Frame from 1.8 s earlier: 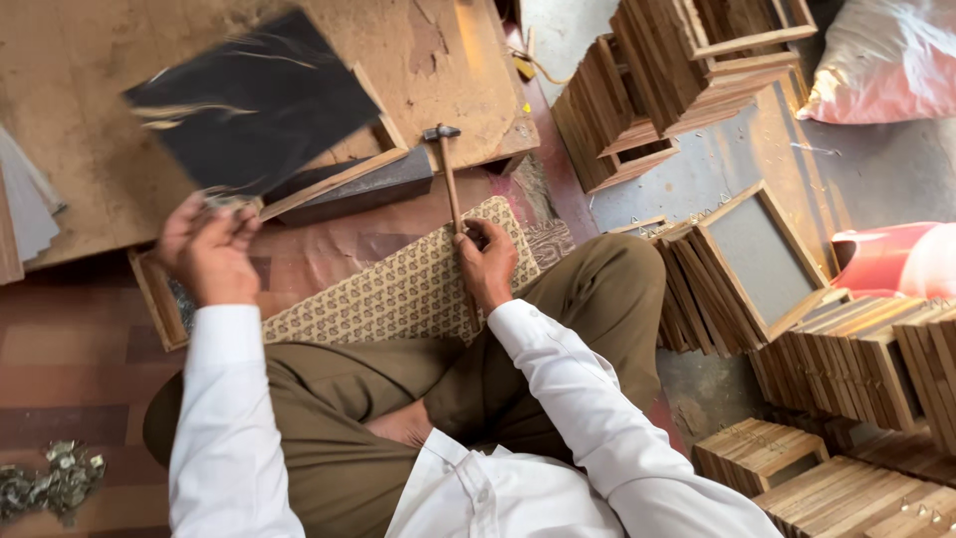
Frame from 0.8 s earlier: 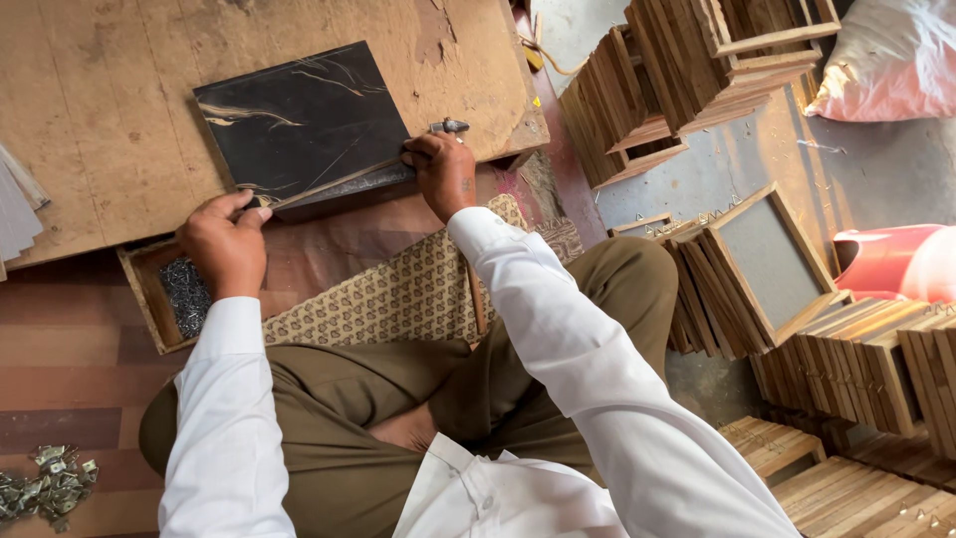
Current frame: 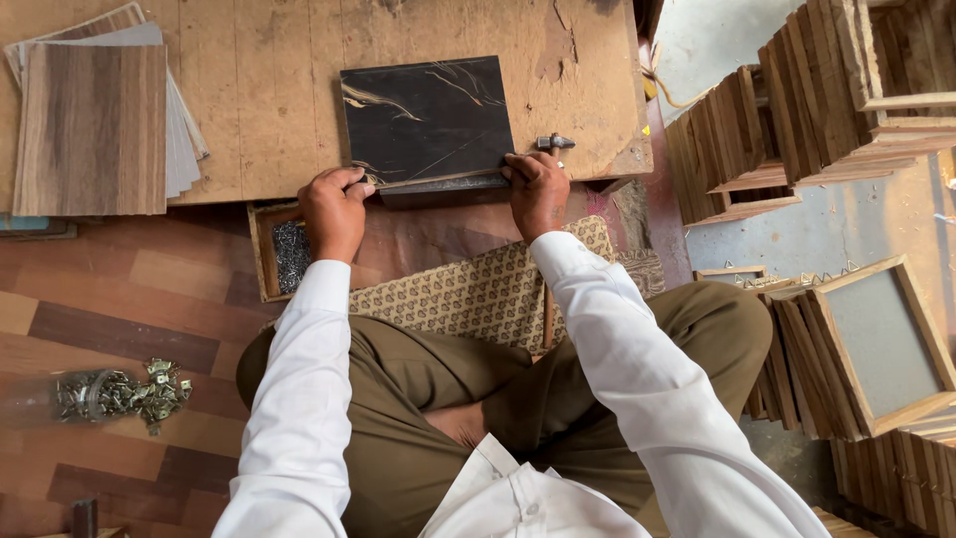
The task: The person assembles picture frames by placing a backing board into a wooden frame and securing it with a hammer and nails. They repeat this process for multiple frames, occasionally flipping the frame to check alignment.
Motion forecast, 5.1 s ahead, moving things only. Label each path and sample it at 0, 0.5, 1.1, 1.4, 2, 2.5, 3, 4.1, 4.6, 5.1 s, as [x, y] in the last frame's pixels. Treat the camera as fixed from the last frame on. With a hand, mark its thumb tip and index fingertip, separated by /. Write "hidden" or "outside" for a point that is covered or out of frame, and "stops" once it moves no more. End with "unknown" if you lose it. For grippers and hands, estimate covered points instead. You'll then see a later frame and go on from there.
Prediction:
black marble-patterned board: [427, 121] [421, 115] [425, 120] [425, 118] [422, 113] [424, 112] [423, 111] [450, 126] [413, 103] [411, 109]
rectangular wooden picture frame: [425, 127] [425, 122] [432, 129] hidden hidden hidden hidden [439, 147] [410, 116] [409, 118]
left hand: [370, 186]/[359, 171] [353, 180]/[348, 165] [359, 187]/[347, 166] [322, 265]/[320, 246] [317, 262]/[317, 258] [316, 258]/[314, 246] [344, 180]/[329, 183] [348, 136]/[297, 93] [339, 170]/[325, 146] [348, 172]/[339, 156]
right hand: [508, 166]/[509, 155] [500, 166]/[499, 160] [504, 169]/[503, 167] [502, 168]/[505, 166] [497, 166]/[500, 160] [497, 166]/[501, 159] [496, 167]/[499, 159] [540, 134]/[549, 103] [485, 158]/[506, 143] [486, 161]/[487, 150]

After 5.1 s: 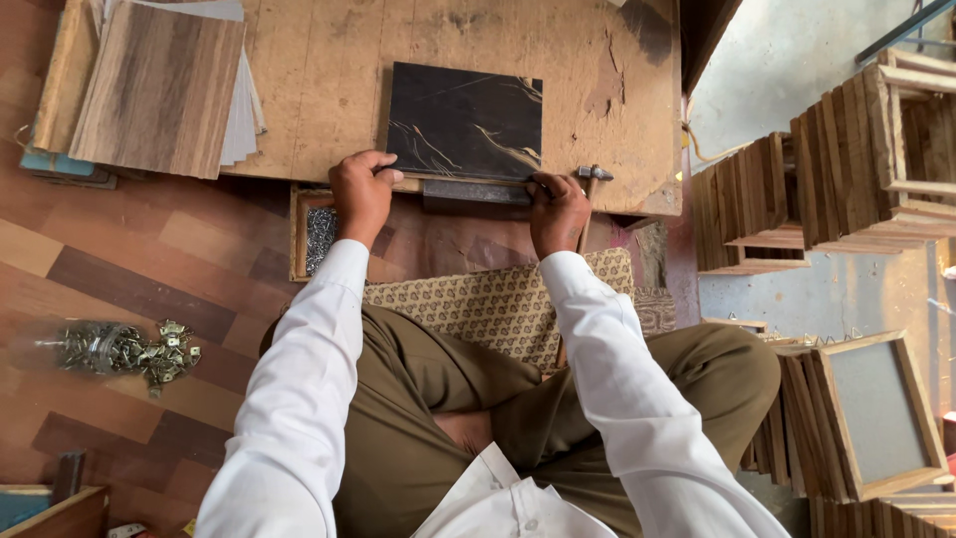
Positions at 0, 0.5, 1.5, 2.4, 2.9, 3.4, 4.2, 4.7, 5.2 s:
small hammer with wooden handle: [583, 251] [583, 251] [583, 251] [583, 251] [583, 251] [583, 251] [578, 243] [586, 223] [592, 221]
left hand: [399, 171]/[393, 155] [403, 177]/[396, 161] [347, 250]/[349, 247] [340, 253]/[358, 247] [413, 219]/[418, 218] [529, 172]/[532, 170] [528, 178]/[533, 176] [525, 175]/[527, 175] [510, 163]/[516, 162]
right hand: [531, 182]/[534, 171] [537, 183]/[538, 173] [539, 203]/[538, 180] [539, 206]/[539, 181] [539, 212]/[542, 183] [543, 206]/[543, 178] [575, 306]/[574, 300] [590, 300]/[599, 280] [591, 294]/[600, 270]

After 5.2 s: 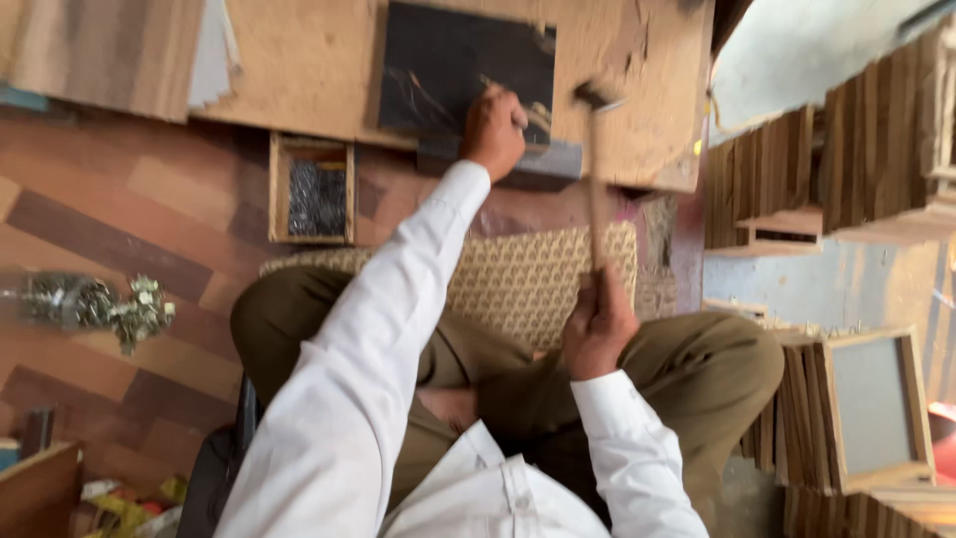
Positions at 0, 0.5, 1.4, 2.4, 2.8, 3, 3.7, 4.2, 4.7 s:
black marble-patterned board: [468, 76] [467, 76] [502, 87] [500, 85] stops
small hammer with wooden handle: [595, 194] [595, 190] [539, 213] [517, 220] [517, 218] [514, 218] [510, 212] [505, 210] [487, 196]
left hand: [509, 123]/[515, 122] [513, 130]/[516, 128] [430, 148]/[426, 135] [330, 223]/[330, 217] [358, 185]/[354, 185] [400, 151]/[396, 152] [420, 126]/[424, 127] [435, 139]/[437, 138] [437, 140]/[436, 137]
right hand: [586, 275]/[598, 249] [582, 276]/[592, 263] [551, 278]/[557, 264] [532, 278]/[536, 263] [531, 279]/[537, 263] [529, 278]/[537, 261] [526, 273]/[535, 256] [524, 273]/[533, 256] [514, 265]/[522, 246]

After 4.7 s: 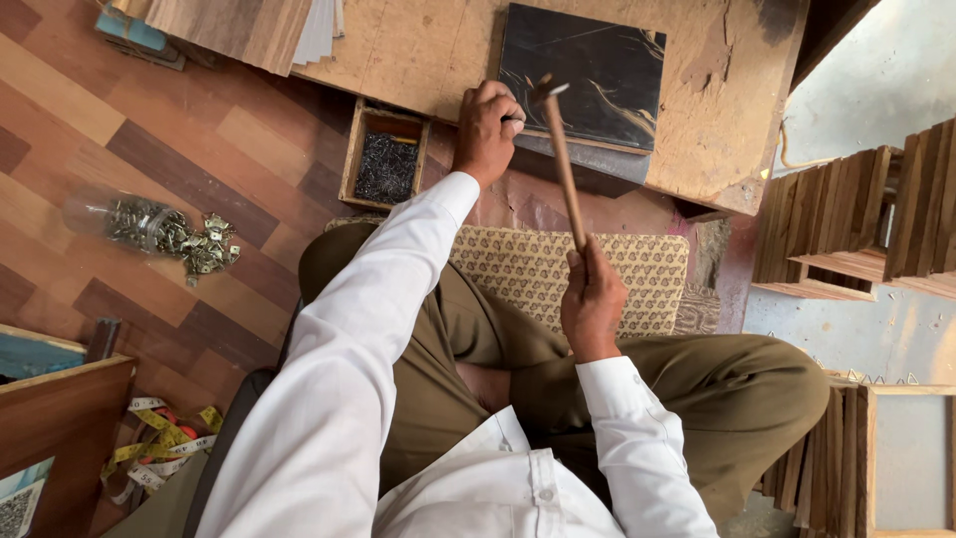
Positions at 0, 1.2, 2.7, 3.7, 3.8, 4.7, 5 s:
black marble-patterned board: [580, 76] [576, 76] [579, 123] [562, 99] [562, 99] [556, 107] [550, 109]
small hammer with wooden handle: [568, 176] [622, 182] [672, 254] stops
rectangular wooden picture frame: [578, 82] [576, 82] [578, 125] hidden hidden hidden hidden
left hand: [515, 125]/[516, 121] [491, 113]/[503, 96] [490, 130]/[485, 128] [455, 128]/[451, 132] [412, 147]/[408, 159] [394, 168]/[402, 164] [392, 150]/[401, 146]
right hand: [573, 253]/[582, 236] [609, 260]/[604, 250] [622, 204]/[639, 190] [645, 156]/[639, 152] [644, 159]/[640, 156] [632, 169]/[640, 168] [619, 166]/[623, 168]

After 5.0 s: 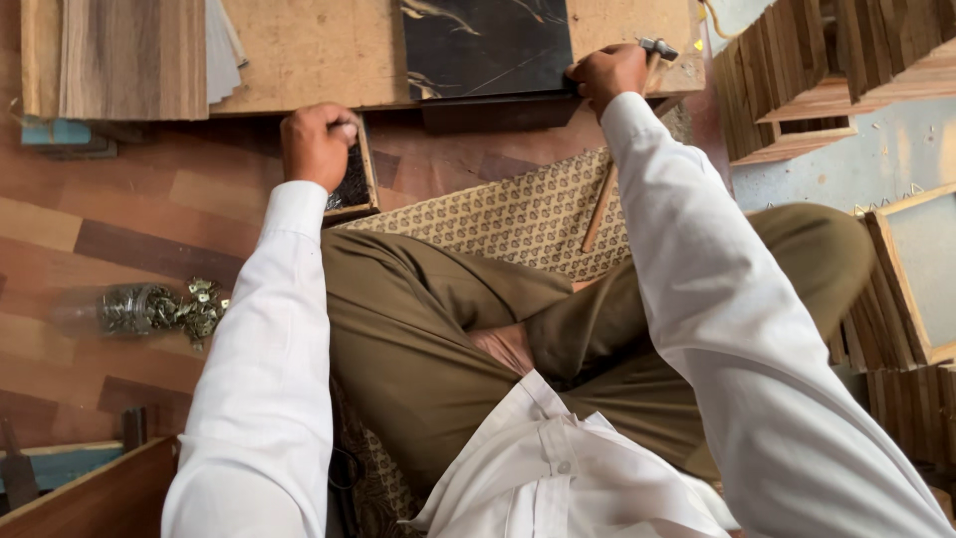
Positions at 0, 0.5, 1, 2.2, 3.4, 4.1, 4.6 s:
black marble-patterned board: [487, 39] [488, 32] [500, 25] [499, 24] [499, 25] [529, 25] [530, 13]
small hammer with wooden handle: [612, 167] [612, 167] [612, 167] [649, 99] [613, 122] [569, 130] [574, 126]
left hand: [350, 123]/[357, 116] [539, 68]/[545, 63] [570, 58]/[574, 58] [561, 64]/[567, 52] [548, 69]/[561, 37] [478, 91]/[472, 77] [373, 168]/[380, 161]
right hand: [571, 61]/[575, 63] [580, 58]/[582, 59] [623, 133]/[654, 114] [657, 184]/[659, 168] [638, 192]/[644, 186] [599, 194]/[604, 182] [597, 192]/[604, 178]

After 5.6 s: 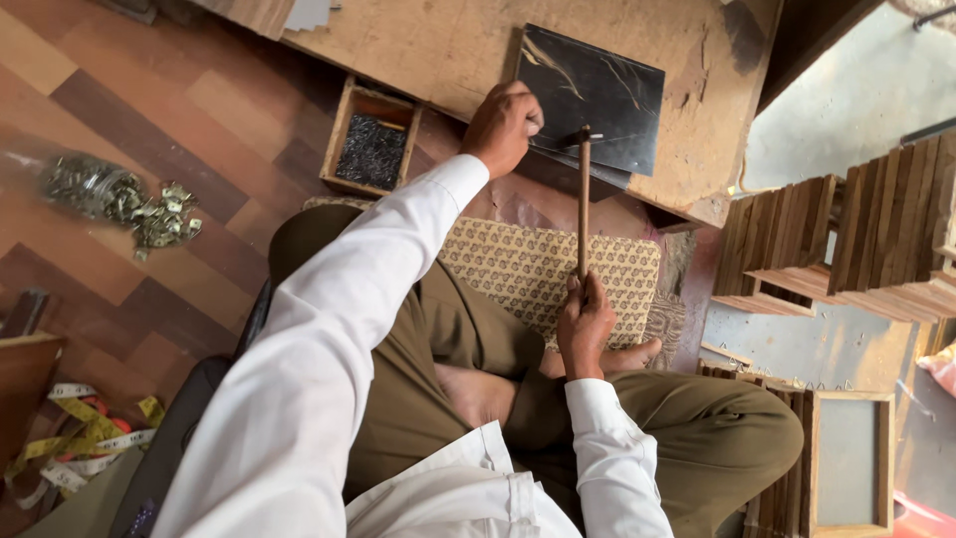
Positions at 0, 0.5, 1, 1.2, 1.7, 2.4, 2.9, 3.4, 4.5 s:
black marble-patterned board: [589, 99] [589, 99] [592, 101] [593, 100] [594, 101] [592, 97] [589, 96] [592, 109] [563, 90]
small hammer with wooden handle: [584, 209] [587, 208] [572, 195] [565, 201] [601, 194] [556, 197] [640, 199] [651, 215] [657, 245]
left hand: [530, 123]/[531, 127] [531, 131]/[532, 130] [526, 134]/[531, 133] [526, 133]/[528, 134] [517, 139]/[534, 104] [515, 134]/[531, 103] [514, 137]/[529, 101] [544, 93]/[545, 97] [264, 197]/[253, 184]
right hand: [575, 280]/[582, 270] [581, 278]/[590, 269] [573, 276]/[582, 261] [567, 279]/[577, 264] [581, 272]/[593, 255] [572, 275]/[580, 259] [615, 270]/[611, 260] [629, 269]/[612, 263] [622, 281]/[645, 273]

